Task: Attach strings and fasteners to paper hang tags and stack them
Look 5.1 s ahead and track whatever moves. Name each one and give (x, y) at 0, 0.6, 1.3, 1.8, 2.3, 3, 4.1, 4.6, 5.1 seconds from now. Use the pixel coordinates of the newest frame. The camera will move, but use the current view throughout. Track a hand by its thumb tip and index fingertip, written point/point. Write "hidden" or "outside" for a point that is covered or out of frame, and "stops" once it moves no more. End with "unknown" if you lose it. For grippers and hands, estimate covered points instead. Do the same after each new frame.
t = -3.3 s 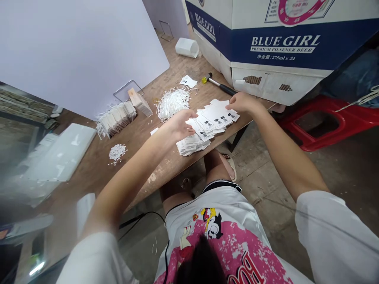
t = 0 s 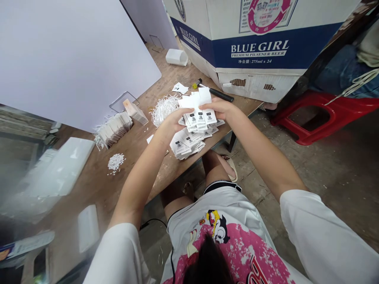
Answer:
loose bunch of white hang tags: (198, 110) (184, 106) (134, 174) (134, 175) (133, 176) (135, 177) (136, 179) (138, 174) (138, 174)
left hand: (197, 110)/(196, 108) (185, 108)/(185, 102) (141, 178)/(134, 172) (144, 180)/(135, 171) (142, 182)/(122, 173) (144, 179)/(134, 173) (144, 178)/(134, 175) (139, 179)/(127, 168) (131, 187)/(129, 169)
right hand: (199, 110)/(196, 103) (185, 107)/(183, 97) (139, 178)/(130, 168) (134, 175)/(135, 165) (140, 165)/(137, 166) (144, 165)/(140, 169) (144, 163)/(138, 169) (148, 161)/(144, 163) (149, 161)/(145, 163)

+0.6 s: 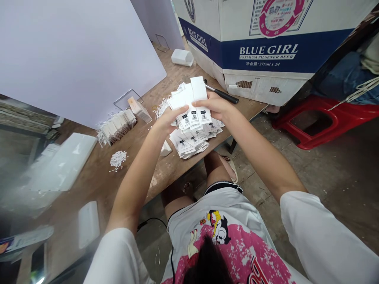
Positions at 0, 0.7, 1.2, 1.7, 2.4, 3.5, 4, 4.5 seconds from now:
loose bunch of white hang tags: (191, 105) (137, 171) (138, 172) (137, 173) (138, 174) (140, 176) (142, 171) (141, 171)
left hand: (192, 107)/(192, 102) (144, 176)/(137, 169) (147, 178)/(138, 168) (145, 179)/(126, 170) (147, 177)/(137, 170) (148, 175)/(137, 172) (143, 176)/(131, 165) (135, 183)/(133, 166)
right hand: (192, 106)/(190, 97) (142, 175)/(134, 165) (138, 172)/(139, 162) (144, 162)/(141, 163) (148, 162)/(143, 167) (148, 161)/(142, 166) (153, 158)/(148, 161) (153, 159)/(149, 160)

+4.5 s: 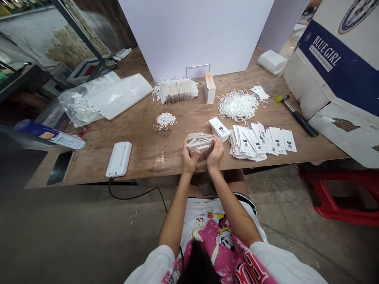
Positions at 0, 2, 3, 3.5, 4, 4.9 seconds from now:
loose bunch of white hang tags: (200, 144) (206, 146) (206, 151) (207, 151) (207, 149) (204, 151)
right hand: (219, 140)/(206, 138) (220, 139)/(212, 133) (217, 135)/(203, 137) (220, 137)/(209, 134) (227, 141)/(220, 140) (206, 163)/(211, 149)

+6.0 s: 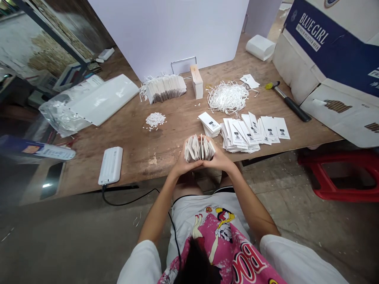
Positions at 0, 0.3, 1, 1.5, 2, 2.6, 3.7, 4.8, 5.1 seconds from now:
left hand: (203, 161)/(195, 137) (202, 159)/(190, 133) (199, 156)/(194, 134) (196, 152)/(194, 135) (207, 158)/(192, 132) (199, 151)/(191, 133) (199, 151)/(189, 133) (200, 154)/(190, 135) (201, 161)/(190, 136)
right hand: (200, 161)/(199, 136) (200, 156)/(199, 135) (200, 148)/(201, 128) (202, 148)/(198, 133) (199, 142)/(201, 133) (191, 150)/(194, 135) (195, 145)/(196, 138) (191, 149)/(192, 137) (191, 161)/(190, 133)

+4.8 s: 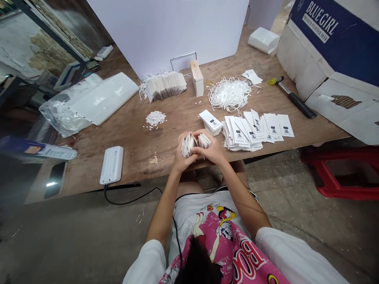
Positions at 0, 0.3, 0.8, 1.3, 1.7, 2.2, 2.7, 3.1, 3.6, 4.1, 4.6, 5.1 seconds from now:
left hand: (201, 153)/(191, 134) (202, 160)/(190, 135) (201, 163)/(189, 137) (200, 160)/(193, 137) (193, 149)/(190, 139) (192, 148)/(191, 131) (187, 155)/(189, 129) (176, 143)/(184, 129) (178, 142)/(191, 131) (178, 144)/(189, 132) (195, 166)/(186, 129) (186, 154)/(186, 128)
right hand: (191, 149)/(192, 136) (192, 161)/(191, 132) (188, 158)/(191, 134) (192, 150)/(192, 136) (196, 148)/(195, 135) (193, 146)/(194, 134) (191, 154)/(190, 130) (188, 151)/(187, 133) (188, 149)/(193, 126) (186, 148)/(187, 136) (194, 146)/(190, 130) (192, 147)/(188, 134)

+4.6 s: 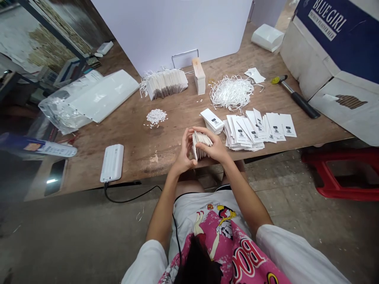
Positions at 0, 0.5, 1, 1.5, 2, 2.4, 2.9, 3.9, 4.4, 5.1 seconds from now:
loose bunch of white hang tags: (201, 144) (200, 145) (198, 144) (199, 144) (201, 143) (205, 157) (213, 158) (206, 157) (200, 141) (201, 139)
single white hang tag: hidden hidden hidden hidden (183, 145) (178, 146) (183, 138) (177, 135) hidden hidden
left hand: (197, 165)/(188, 128) (187, 153)/(188, 126) (197, 151)/(189, 128) (192, 144)/(187, 128) (177, 137)/(167, 124) (169, 135)/(165, 125) (155, 133)/(151, 125) (175, 133)/(182, 130) (179, 133)/(176, 119) (204, 154)/(200, 131)
right hand: (195, 145)/(192, 129) (194, 145)/(190, 132) (196, 141)/(191, 130) (200, 137)/(197, 131) (199, 129)/(196, 123) (184, 144)/(187, 144) (189, 146)/(195, 147) (186, 142)/(189, 143) (192, 132)/(194, 131) (195, 145)/(196, 129)

